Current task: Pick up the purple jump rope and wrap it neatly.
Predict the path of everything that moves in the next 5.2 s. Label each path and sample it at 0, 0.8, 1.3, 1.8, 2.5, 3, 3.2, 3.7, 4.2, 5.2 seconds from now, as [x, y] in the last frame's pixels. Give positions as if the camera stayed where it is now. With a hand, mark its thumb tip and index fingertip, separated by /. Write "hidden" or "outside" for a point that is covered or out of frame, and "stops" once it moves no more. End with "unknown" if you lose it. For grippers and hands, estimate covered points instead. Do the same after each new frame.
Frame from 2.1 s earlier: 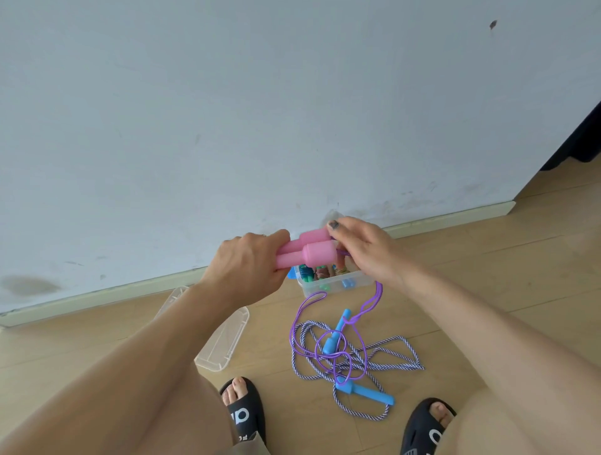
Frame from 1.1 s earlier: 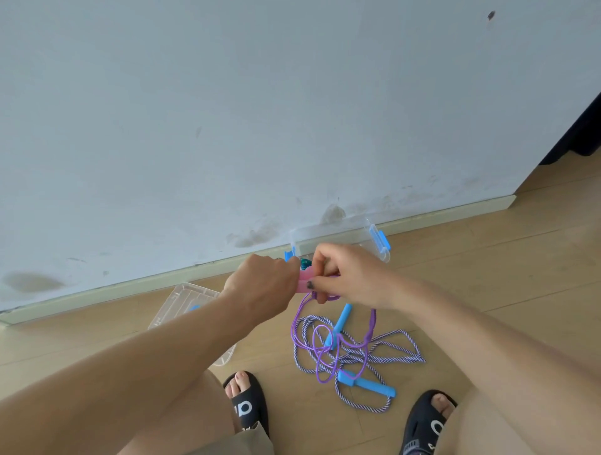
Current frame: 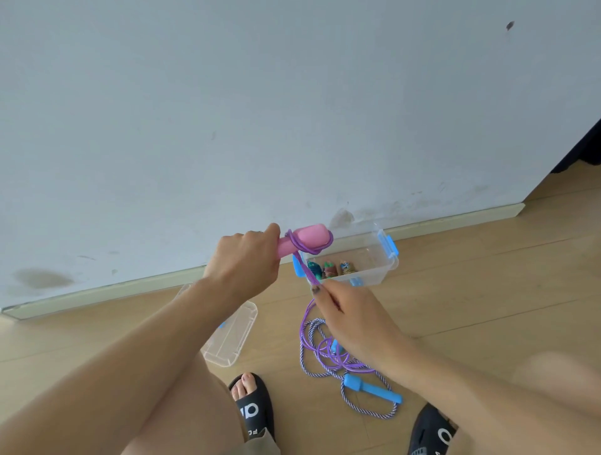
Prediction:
purple jump rope with pink handles: [297, 242] [344, 300] [358, 318] [339, 286] [310, 269] [324, 272] [328, 283] [353, 309] [319, 254] [329, 275]
left hand: [272, 243]/[267, 242] [298, 297]/[306, 286] [316, 314]/[312, 305] [313, 291]/[302, 286] [287, 268]/[279, 270] [305, 270]/[291, 274] [309, 278]/[294, 281] [330, 309]/[310, 303] [300, 257]/[289, 254] [316, 283]/[306, 281]
right hand: [315, 289]/[333, 312] [319, 243]/[349, 267] [317, 227]/[357, 255] [315, 266]/[340, 280] [304, 295]/[342, 305] [331, 245]/[379, 263] [325, 259]/[372, 274] [311, 242]/[346, 272] [314, 274]/[321, 316] [337, 237]/[324, 252]

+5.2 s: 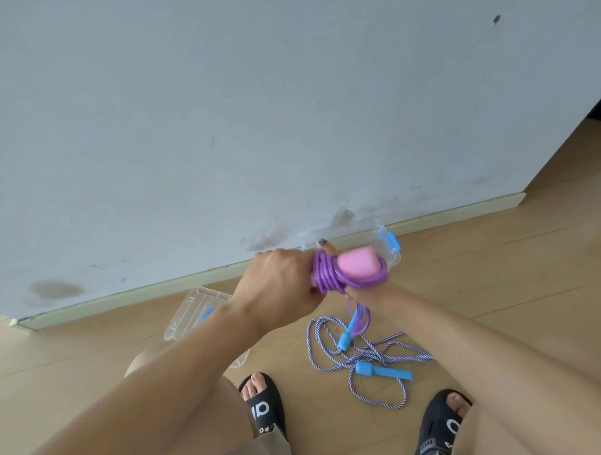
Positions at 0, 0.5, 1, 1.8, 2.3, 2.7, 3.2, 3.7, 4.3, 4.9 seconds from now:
purple jump rope with pink handles: [331, 271] [315, 256] [321, 263] [302, 242] [316, 267] [350, 301] [313, 225] [335, 295] [307, 233] [335, 289]
left hand: [317, 280]/[308, 278] [278, 273]/[285, 263] [316, 292]/[303, 294] [295, 252]/[284, 270] [306, 275]/[285, 279] [336, 306]/[312, 301] [304, 246]/[283, 250] [319, 297]/[302, 288] [299, 247]/[274, 254] [321, 294]/[299, 289]
right hand: [337, 235]/[325, 249] [308, 260]/[306, 287] [338, 244]/[336, 271] [333, 273]/[348, 299] [326, 279]/[356, 286] [320, 249]/[360, 258] [337, 266]/[355, 293] [320, 247]/[366, 255] [343, 260]/[357, 282] [325, 255]/[358, 255]

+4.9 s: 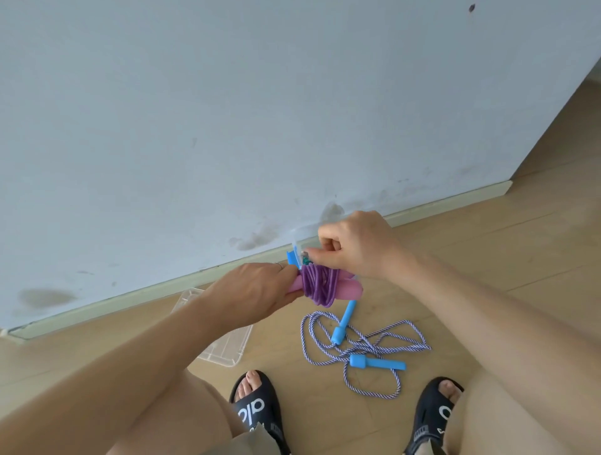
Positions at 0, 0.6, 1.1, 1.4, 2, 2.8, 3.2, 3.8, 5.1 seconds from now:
purple jump rope with pink handles: [319, 283] [331, 306] [326, 314] [323, 298] [314, 276] [297, 227] [295, 229] [300, 235] [304, 243]
left hand: [304, 289]/[284, 284] [310, 298]/[292, 293] [301, 274]/[294, 284] [310, 298]/[314, 269] [336, 304]/[331, 248] [288, 203]/[302, 230] [287, 206]/[306, 232] [296, 215]/[309, 237] [310, 216]/[314, 236]
right hand: [307, 250]/[340, 248] [301, 259]/[329, 279] [309, 262]/[316, 308] [317, 248]/[316, 290] [316, 239]/[317, 282] [323, 215]/[315, 228] [322, 214]/[313, 212] [317, 214]/[324, 218] [329, 213]/[333, 211]

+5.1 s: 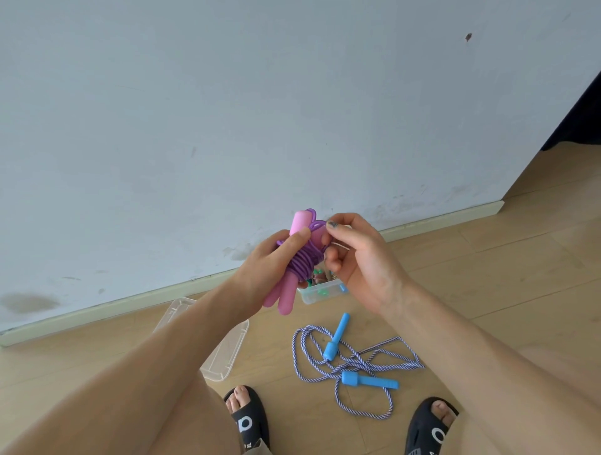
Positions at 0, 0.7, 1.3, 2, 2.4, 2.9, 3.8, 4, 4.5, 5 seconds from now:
purple jump rope with pink handles: [300, 258] [294, 266] [291, 255] [292, 261] [292, 264] [293, 265] [292, 275] [295, 276] [300, 264] [278, 311]
left hand: [308, 230]/[311, 250] [306, 238]/[310, 256] [317, 251]/[298, 244] [314, 258]/[308, 251] [317, 262]/[308, 253] [318, 268]/[300, 258] [313, 283]/[293, 275] [312, 286]/[297, 278] [324, 273]/[304, 255] [292, 279]/[291, 286]
right hand: [328, 228]/[331, 227] [327, 235]/[321, 229] [331, 240]/[321, 228] [326, 247]/[325, 235] [323, 251]/[329, 240] [329, 241]/[334, 244] [312, 263]/[321, 262] [299, 265]/[312, 263] [301, 230]/[316, 245] [273, 252]/[291, 264]

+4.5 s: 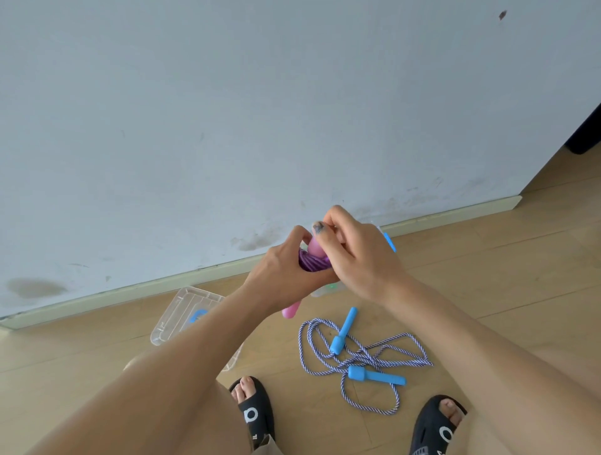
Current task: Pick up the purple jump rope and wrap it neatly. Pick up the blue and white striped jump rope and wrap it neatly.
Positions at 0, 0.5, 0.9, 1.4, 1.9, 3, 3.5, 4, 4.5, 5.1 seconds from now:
purple jump rope with pink handles: [313, 260] [289, 308] [302, 261] [338, 237] [357, 245] [364, 253] stops
blue and white striped jump rope: [357, 357] [357, 357] [357, 357] [357, 357] [357, 357] [356, 357] [350, 338] [344, 291] [318, 248] [297, 239]
left hand: [338, 270]/[317, 250] [303, 275]/[303, 282] [322, 238]/[316, 251] [318, 201]/[335, 231] [301, 263]/[301, 256] [345, 347]/[334, 333] [344, 331]/[340, 329] [356, 311]/[345, 288] [317, 260]/[311, 263] [303, 227]/[313, 239]
right hand: [316, 224]/[332, 241] [286, 247]/[305, 260] [337, 208]/[343, 207] [336, 237]/[333, 243] [353, 250]/[365, 241] [374, 372]/[365, 363] [371, 346]/[356, 327] [349, 300]/[349, 275] [347, 267]/[388, 214] [283, 302]/[284, 289]

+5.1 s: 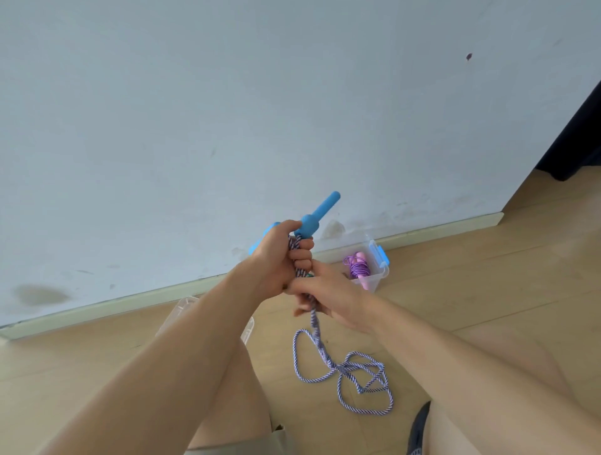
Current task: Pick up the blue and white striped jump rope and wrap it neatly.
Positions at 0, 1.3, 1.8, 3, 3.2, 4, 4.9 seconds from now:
blue and white striped jump rope: [299, 236] [276, 230] [304, 231] [314, 237] [305, 224] [330, 289] [310, 248]
left hand: [304, 227]/[313, 238] [277, 206]/[283, 216] [311, 211]/[318, 224] [295, 255]/[285, 257] [294, 248]/[286, 255] [301, 283]/[302, 275] [285, 254]/[281, 251]
right hand: [287, 292]/[287, 281] [293, 251]/[297, 271] [326, 223]/[310, 244] [346, 216]/[346, 239] [336, 236]/[328, 251] [313, 266]/[317, 262] [317, 270]/[323, 288]

